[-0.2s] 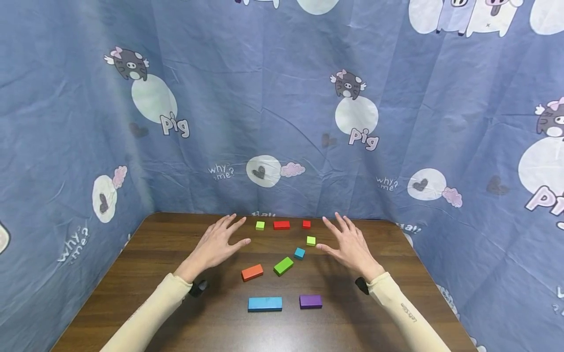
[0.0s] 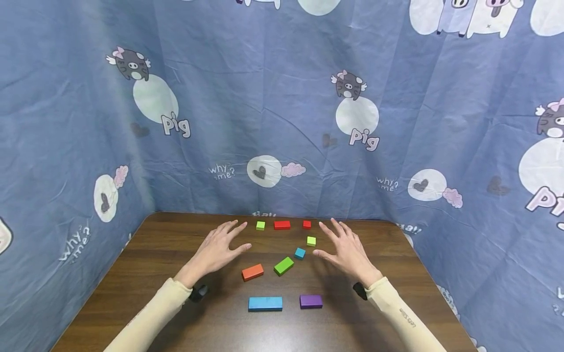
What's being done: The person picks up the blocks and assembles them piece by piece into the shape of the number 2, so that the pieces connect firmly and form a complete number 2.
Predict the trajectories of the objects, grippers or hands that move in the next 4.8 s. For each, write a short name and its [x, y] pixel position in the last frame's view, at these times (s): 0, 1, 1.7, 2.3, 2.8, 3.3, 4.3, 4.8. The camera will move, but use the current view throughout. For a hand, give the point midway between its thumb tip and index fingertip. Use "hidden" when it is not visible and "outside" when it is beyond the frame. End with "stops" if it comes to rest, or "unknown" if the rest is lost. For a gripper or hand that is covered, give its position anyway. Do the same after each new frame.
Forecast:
left hand: [240, 234] [245, 271] [251, 296] [251, 302] [254, 299] [259, 298] stops
right hand: [309, 236] [281, 273] [270, 296] [270, 300] [273, 299] [277, 296] [289, 286] [298, 292]

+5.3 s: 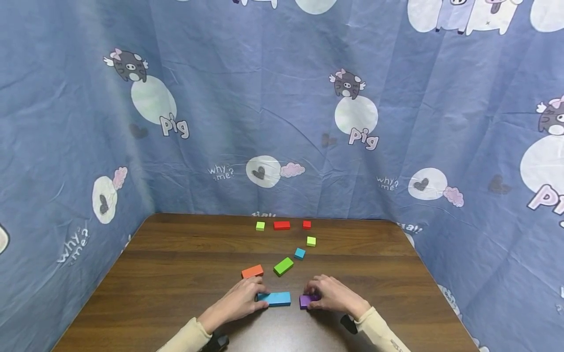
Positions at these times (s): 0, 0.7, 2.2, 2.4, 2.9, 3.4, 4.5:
purple block: [309, 301] [314, 296] [307, 291] [305, 292] [301, 292] stops
right hand: [299, 299] [304, 295] [297, 290] [295, 290] [290, 292] stops

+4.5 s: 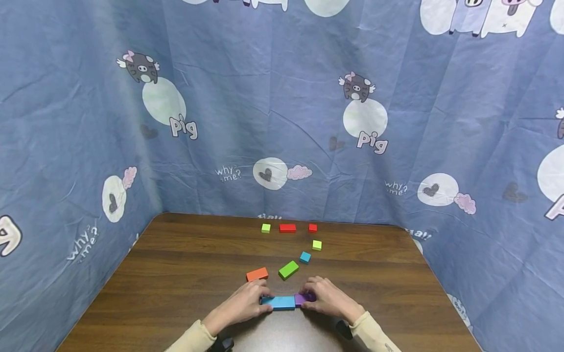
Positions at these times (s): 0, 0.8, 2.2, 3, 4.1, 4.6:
left hand: [266, 301] [266, 301] [266, 301] [256, 272] [247, 275] [247, 274]

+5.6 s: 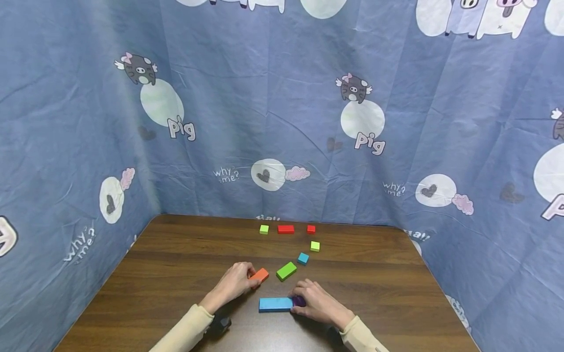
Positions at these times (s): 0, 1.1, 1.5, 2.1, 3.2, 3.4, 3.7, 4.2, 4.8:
left hand: [250, 276] [252, 280] [254, 282] [254, 285] stops
right hand: [282, 302] [282, 302] [282, 302] [282, 302] [282, 303] [282, 302] [282, 303] [280, 295] [296, 273]

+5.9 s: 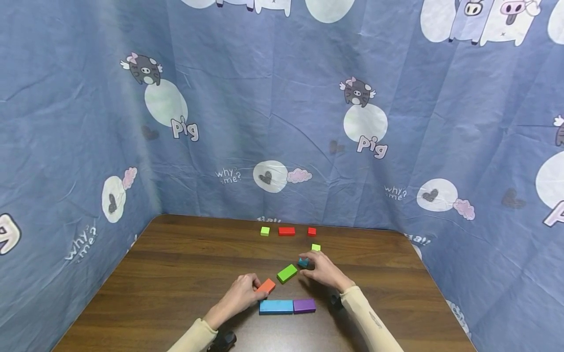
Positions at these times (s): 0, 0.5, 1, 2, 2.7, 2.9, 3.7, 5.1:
right hand: [291, 262] [286, 263] [284, 267] [283, 267] [281, 268] [280, 268] [277, 270] [284, 262]

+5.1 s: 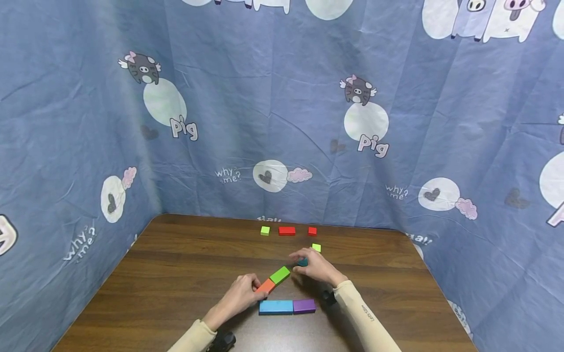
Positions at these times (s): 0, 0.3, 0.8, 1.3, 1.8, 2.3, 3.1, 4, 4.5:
right hand: [283, 262] [290, 257] [297, 254] [299, 256] [298, 259] [297, 260] [297, 260] [294, 261] [292, 262]

